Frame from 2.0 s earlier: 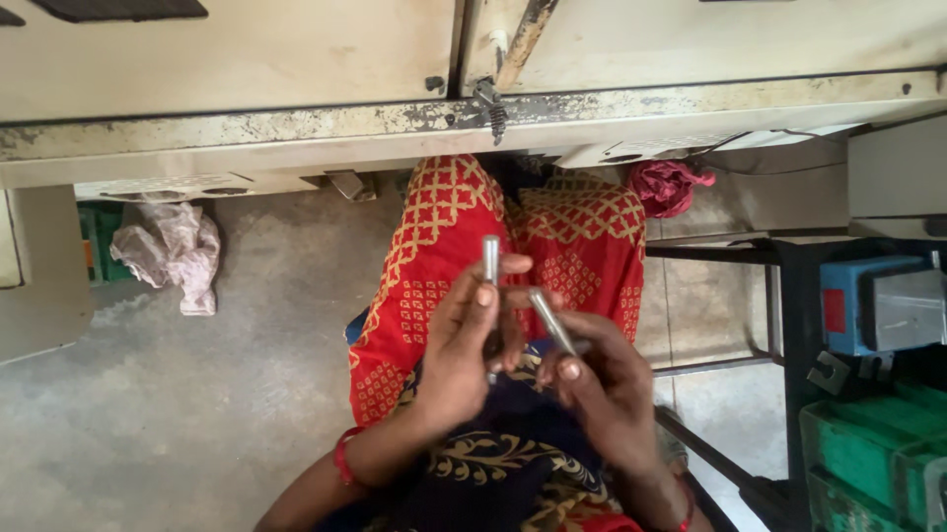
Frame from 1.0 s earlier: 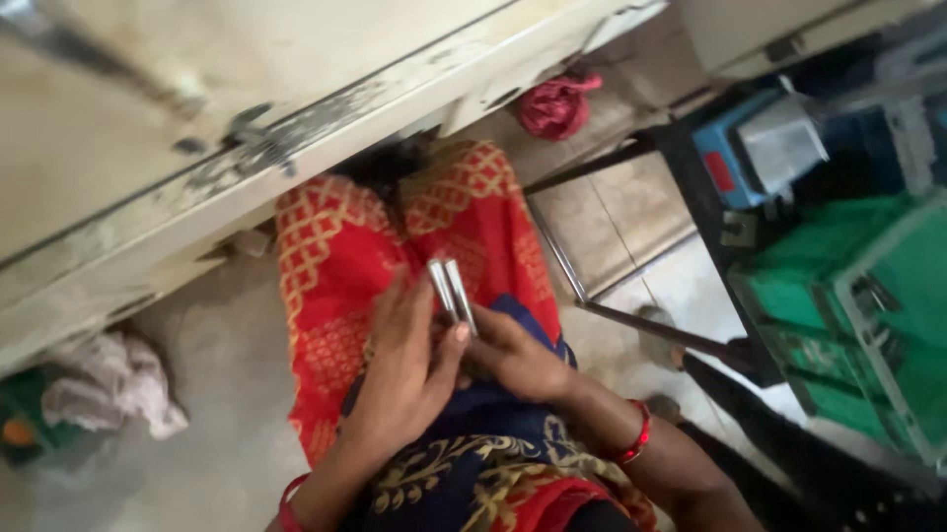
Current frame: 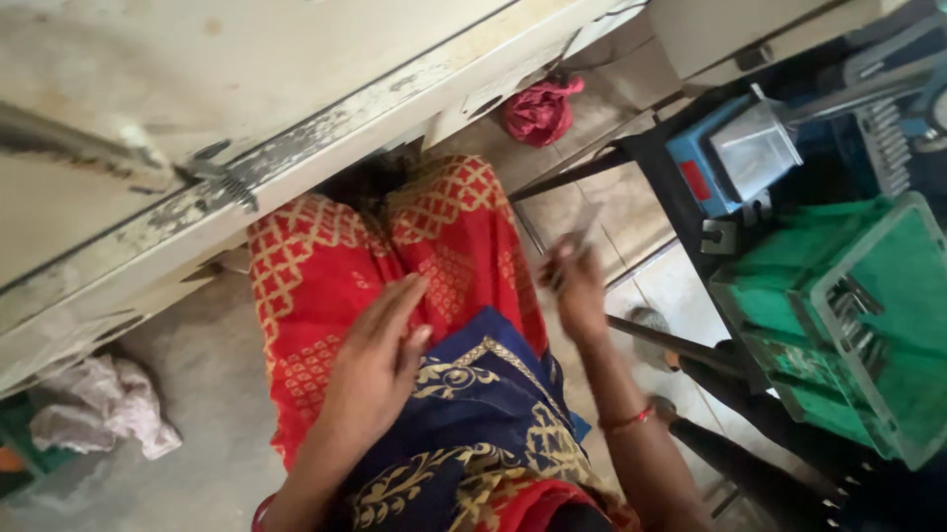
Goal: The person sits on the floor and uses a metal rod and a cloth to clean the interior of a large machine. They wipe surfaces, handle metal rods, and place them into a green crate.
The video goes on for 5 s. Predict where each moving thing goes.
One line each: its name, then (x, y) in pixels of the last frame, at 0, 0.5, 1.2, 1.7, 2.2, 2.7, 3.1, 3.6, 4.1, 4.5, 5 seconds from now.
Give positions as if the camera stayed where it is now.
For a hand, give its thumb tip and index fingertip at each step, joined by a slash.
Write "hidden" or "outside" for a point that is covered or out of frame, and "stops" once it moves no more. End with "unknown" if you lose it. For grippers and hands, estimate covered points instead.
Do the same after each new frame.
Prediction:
shiny machined steel rod: (574, 236) (449, 362) (636, 307) (432, 343) (549, 309) hidden hidden hidden hidden hidden hidden
shiny machined steel rod: (582, 241) (462, 350) (640, 301) (446, 332) (552, 305) hidden hidden hidden hidden hidden hidden
left hand: (425, 332)/(418, 278) (446, 366)/(449, 319) (418, 345)/(381, 275) (433, 350)/(434, 308) (429, 341)/(400, 270) (383, 320)/(359, 263) (324, 344)/(301, 299) (323, 348)/(306, 305) (312, 359)/(300, 311) (311, 363)/(298, 319) (319, 363)/(306, 318)
right hand: (565, 250)/(560, 248) (434, 357)/(429, 330) (566, 260)/(550, 265) (434, 358)/(425, 338) (569, 323)/(553, 302) unknown

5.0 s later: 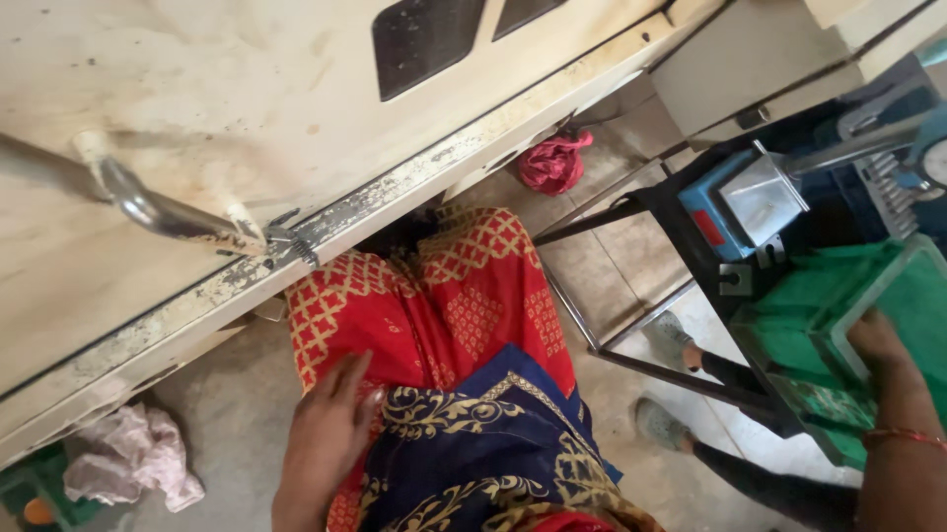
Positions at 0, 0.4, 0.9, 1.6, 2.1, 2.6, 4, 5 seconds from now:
left hand: (375, 393)/(364, 350) (380, 392)/(366, 351) (384, 395)/(374, 351) (389, 399)/(378, 356) (396, 395)/(384, 352) outside (454, 370)/(465, 348) (299, 350)/(329, 325)
right hand: (824, 298)/(818, 285) (843, 308)/(844, 303) (833, 300)/(827, 301) (838, 302)/(837, 305) (841, 302)/(840, 305) (847, 302)/(846, 304) (883, 298)/(881, 295) (377, 420)/(362, 371)

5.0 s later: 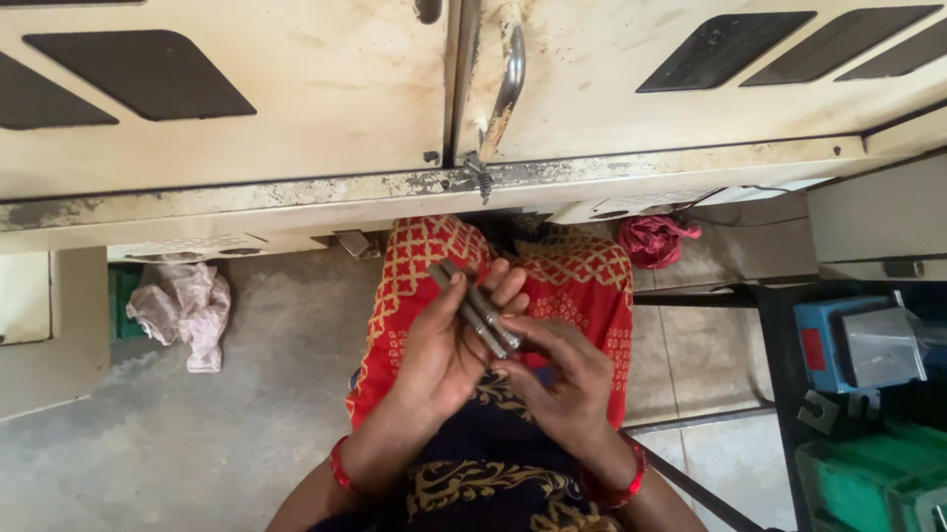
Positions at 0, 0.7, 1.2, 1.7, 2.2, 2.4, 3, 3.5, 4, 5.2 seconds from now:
dark steel rod: (466, 310) (498, 301) (268, 249) outside outside outside (357, 13) outside (347, 8) (345, 52)
dark steel rod: (481, 304) (516, 294) (597, 272) (526, 131) (535, 132) (529, 138) (523, 136) (520, 127) (517, 129) (544, 112)
cream sliding machine door with windows: (229, 96) (229, 96) (229, 96) (186, 21) (216, 24) (213, 39) (204, 37) (197, 26) (202, 33) (197, 46)
cream sliding machine door with windows: (681, 81) (681, 81) (681, 81) outside outside outside outside outside outside outside
left hand: (451, 276)/(485, 268) (502, 312)/(523, 277) (359, 189)/(383, 167) outside outside outside outside outside outside outside
right hand: (494, 366)/(513, 318) (486, 362)/(488, 332) (538, 233)/(538, 192) (483, 92)/(491, 91) (464, 88)/(500, 108) (462, 94)/(493, 108) (474, 80)/(493, 90) (472, 76)/(490, 88) (473, 71)/(490, 98) (506, 60)/(521, 75)

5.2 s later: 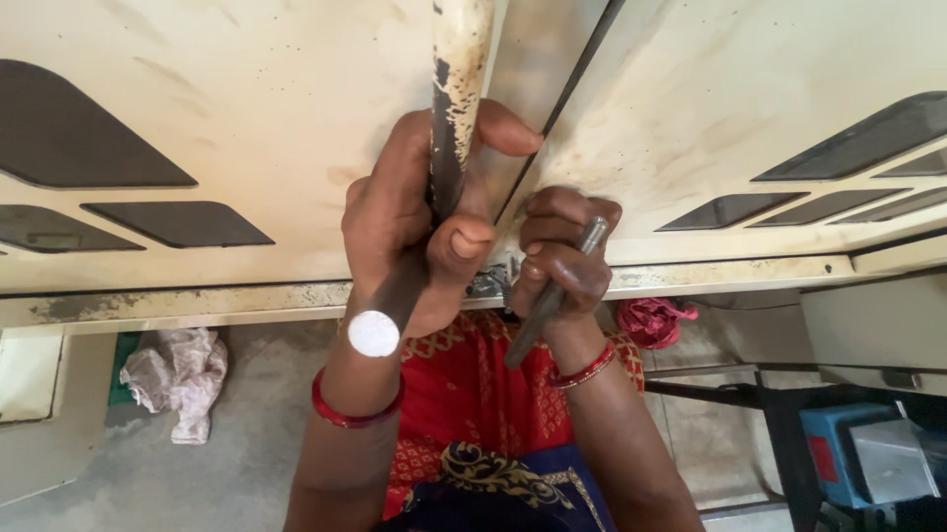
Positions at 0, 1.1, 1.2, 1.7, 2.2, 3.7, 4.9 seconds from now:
dark steel rod: (398, 291) (409, 296) (411, 297) (413, 298) (423, 293) stops
left hand: (475, 236)/(496, 128) (481, 236)/(489, 122) (485, 234)/(492, 121) (492, 233)/(490, 112) (507, 225)/(500, 124) (495, 228)/(486, 126) (499, 224)/(492, 114)

